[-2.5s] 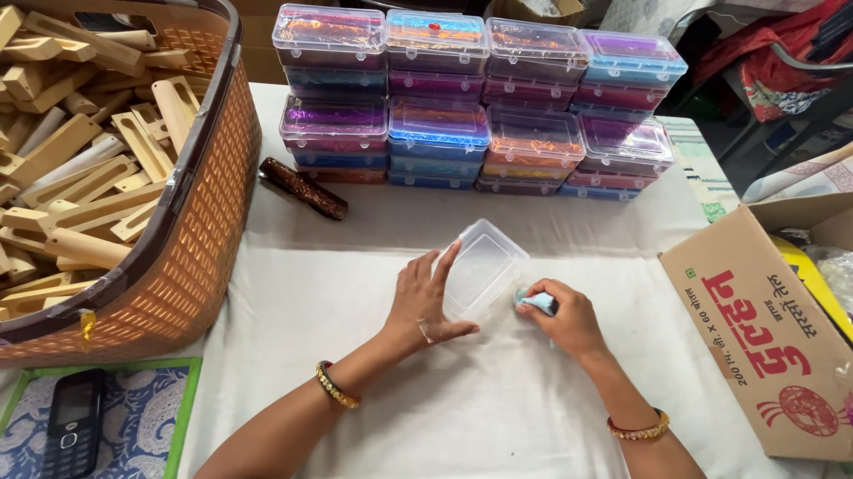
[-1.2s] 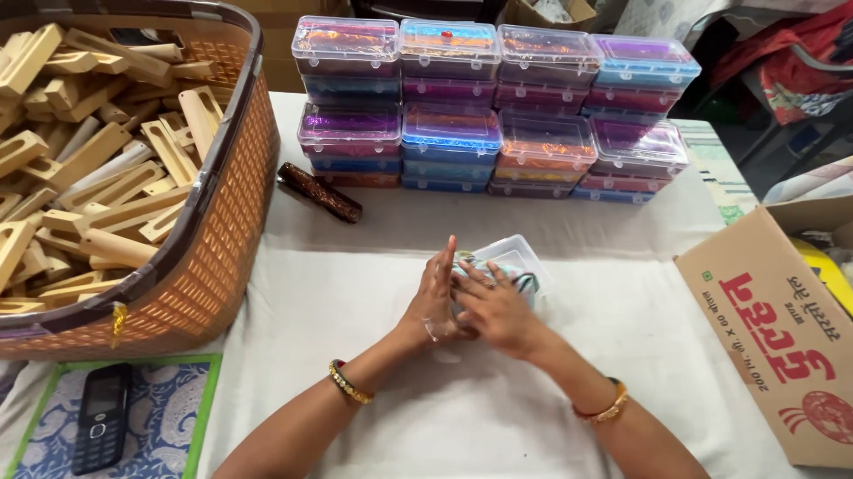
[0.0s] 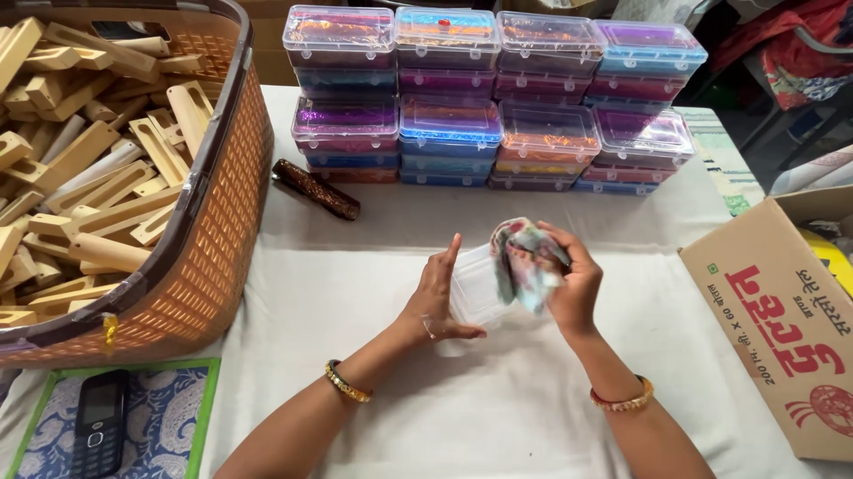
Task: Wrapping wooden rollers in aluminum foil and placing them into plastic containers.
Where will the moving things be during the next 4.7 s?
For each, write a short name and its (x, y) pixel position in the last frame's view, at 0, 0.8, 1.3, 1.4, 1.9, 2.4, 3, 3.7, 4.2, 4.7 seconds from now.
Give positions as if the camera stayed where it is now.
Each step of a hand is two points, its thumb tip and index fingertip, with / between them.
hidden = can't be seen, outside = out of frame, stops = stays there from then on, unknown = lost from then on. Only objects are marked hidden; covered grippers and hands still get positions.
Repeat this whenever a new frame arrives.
clear plastic box with hinged lid: (488, 282) (499, 275) stops
light blue floral cloth: (528, 262) (461, 293) (464, 285) (463, 293) (465, 288) (480, 267) (475, 276) (468, 274) (466, 297) (477, 271)
right hand: (533, 257)/(539, 235) (461, 303)/(447, 279) (459, 305)/(452, 270) (462, 309)/(454, 279) (466, 303)/(451, 275) (473, 286)/(470, 255) (478, 297)/(469, 266) (466, 295)/(454, 265) (472, 312)/(461, 281) (481, 295)/(475, 263)

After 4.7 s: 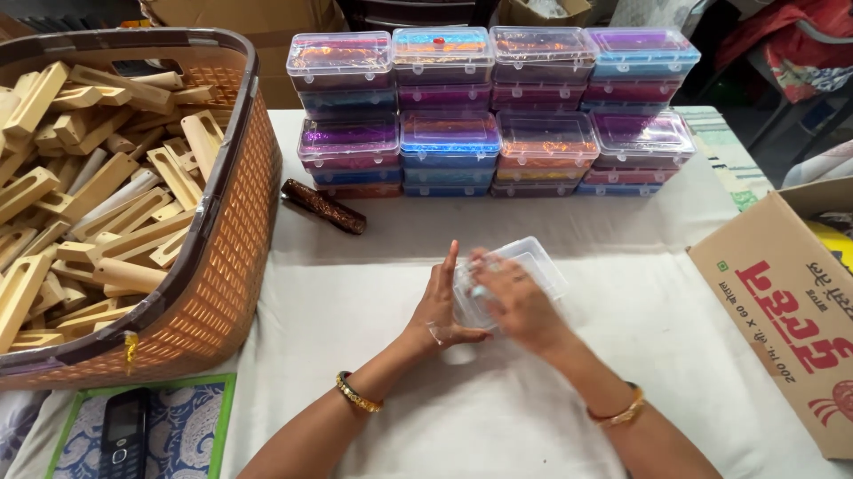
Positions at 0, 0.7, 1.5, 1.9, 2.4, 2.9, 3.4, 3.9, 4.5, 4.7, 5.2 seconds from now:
clear plastic box with hinged lid: (510, 282) (511, 279) (505, 284) (511, 278) (496, 269) (512, 290) (515, 288) (509, 280) (501, 281) (498, 293) (499, 282)
light blue floral cloth: (482, 277) (470, 303) (543, 249) (482, 287) (549, 252) (496, 293) (560, 248) (560, 254) (563, 255) (555, 253) (565, 250)
left hand: (488, 340)/(452, 244) (485, 340)/(455, 244) (490, 339)/(455, 244) (486, 338)/(454, 243) (477, 307)/(444, 256) (480, 308)/(488, 278) (487, 318)/(490, 278) (483, 310)/(478, 275) (478, 296)/(457, 259) (477, 298)/(456, 266) (475, 290)/(468, 260)
right hand: (487, 300)/(480, 269) (474, 322)/(460, 296) (527, 262)/(526, 237) (482, 306)/(473, 281) (539, 259)/(545, 235) (500, 301)/(491, 281) (557, 256)/(551, 242) (564, 248)/(552, 238) (569, 248)/(556, 235) (563, 252)/(552, 237) (569, 265)/(573, 237)

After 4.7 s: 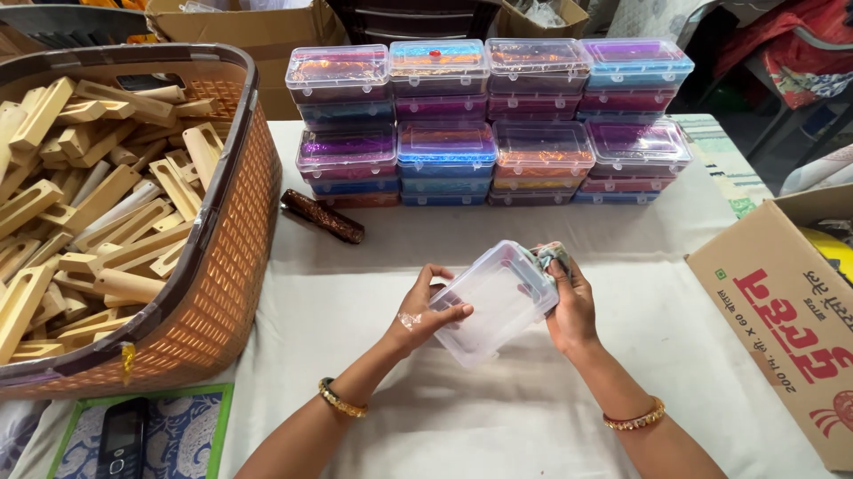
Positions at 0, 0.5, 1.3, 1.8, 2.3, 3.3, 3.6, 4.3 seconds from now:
clear plastic box with hinged lid: (493, 303) (494, 293) (487, 277) (467, 293) (503, 298) (470, 276) (468, 284) (481, 296)
light blue floral cloth: (549, 263) (558, 260) (551, 271) (531, 274) (562, 262) (488, 301) (464, 324) (462, 326)
left hand: (471, 308)/(452, 276) (469, 300)/(463, 271) (441, 283)/(419, 248) (427, 268)/(428, 266) (478, 308)/(461, 273) (417, 274)/(478, 270) (423, 282)/(476, 271) (447, 296)/(490, 294)
right hand: (557, 262)/(546, 247) (563, 275)/(567, 247) (538, 283)/(550, 242) (518, 284)/(519, 248) (553, 274)/(568, 240) (494, 318)/(477, 288) (473, 348)/(448, 332) (473, 344)/(452, 333)

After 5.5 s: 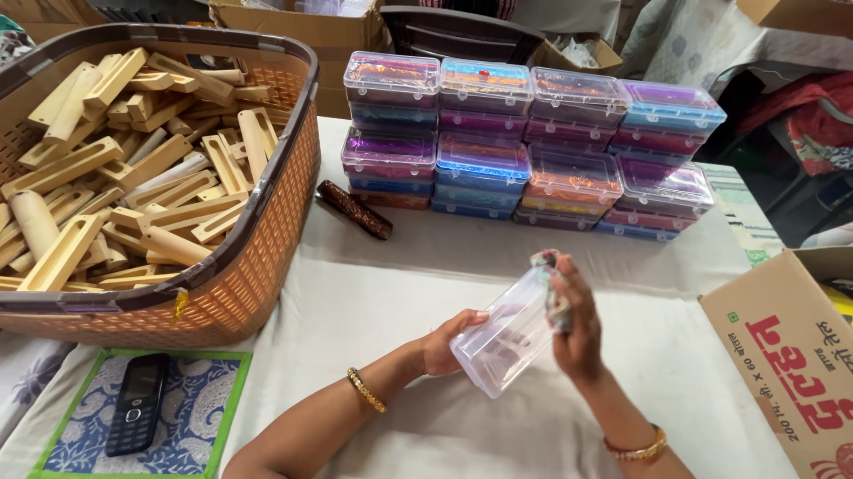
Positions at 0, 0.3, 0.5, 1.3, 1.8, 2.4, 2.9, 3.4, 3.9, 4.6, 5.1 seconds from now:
clear plastic box with hinged lid: (509, 333) (497, 306) (507, 334) (503, 320) (511, 337) (483, 281) (507, 326) (510, 335) (476, 277) (518, 286) (520, 304)
light blue floral cloth: (553, 290) (461, 361) (509, 314) (549, 284) (527, 300) (465, 332) (545, 303) (547, 298) (494, 313) (582, 284) (506, 303)
left hand: (484, 311)/(520, 312) (466, 295)/(506, 293) (472, 305)/(510, 317) (473, 300)/(520, 298) (485, 317)/(517, 330) (442, 282)/(490, 266) (484, 311)/(521, 306) (487, 318)/(522, 326) (443, 276)/(486, 266) (475, 288)/(466, 258) (497, 353)/(491, 294)
right hand: (547, 306)/(547, 281) (462, 391)/(440, 380) (510, 338)/(498, 323) (540, 308)/(535, 287) (518, 335)/(514, 318) (466, 376)/(441, 368) (530, 317)/(545, 281) (538, 311)/(541, 286) (493, 341)/(486, 315) (564, 297)/(575, 258) (495, 349)/(486, 304)

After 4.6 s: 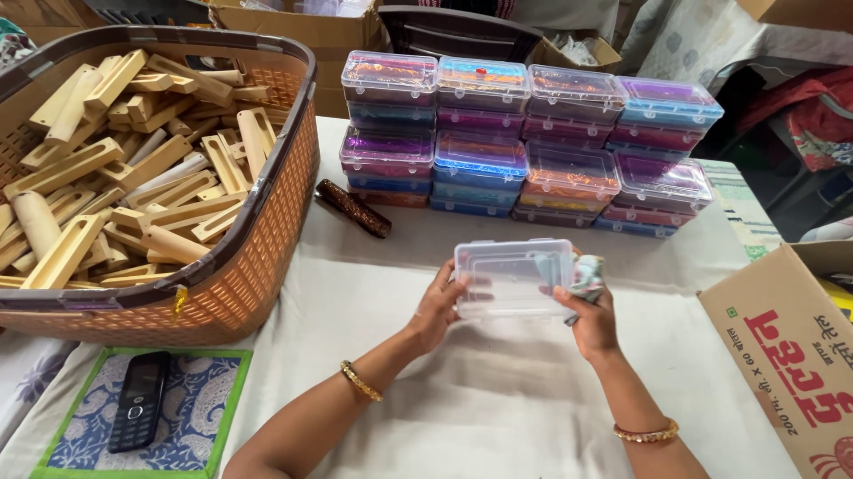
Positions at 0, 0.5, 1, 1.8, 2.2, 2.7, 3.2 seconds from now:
clear plastic box with hinged lid: (513, 279) (515, 297) (516, 305) (511, 303) (498, 309) (503, 310) (496, 319)
light blue floral cloth: (576, 277) (500, 296) (555, 266) (598, 285) (608, 292) stops
left hand: (470, 281)/(462, 253) (492, 346)/(486, 288) (499, 332)/(487, 298) (484, 301)/(466, 275) (462, 349)/(474, 258) (464, 351)/(471, 253) (459, 271)/(454, 281)
right hand: (559, 290)/(569, 251) (489, 341)/(481, 297) (528, 296)/(538, 258) (586, 296)/(582, 257) (533, 360)/(516, 283) (526, 329)/(524, 277) (526, 300)/(562, 256)

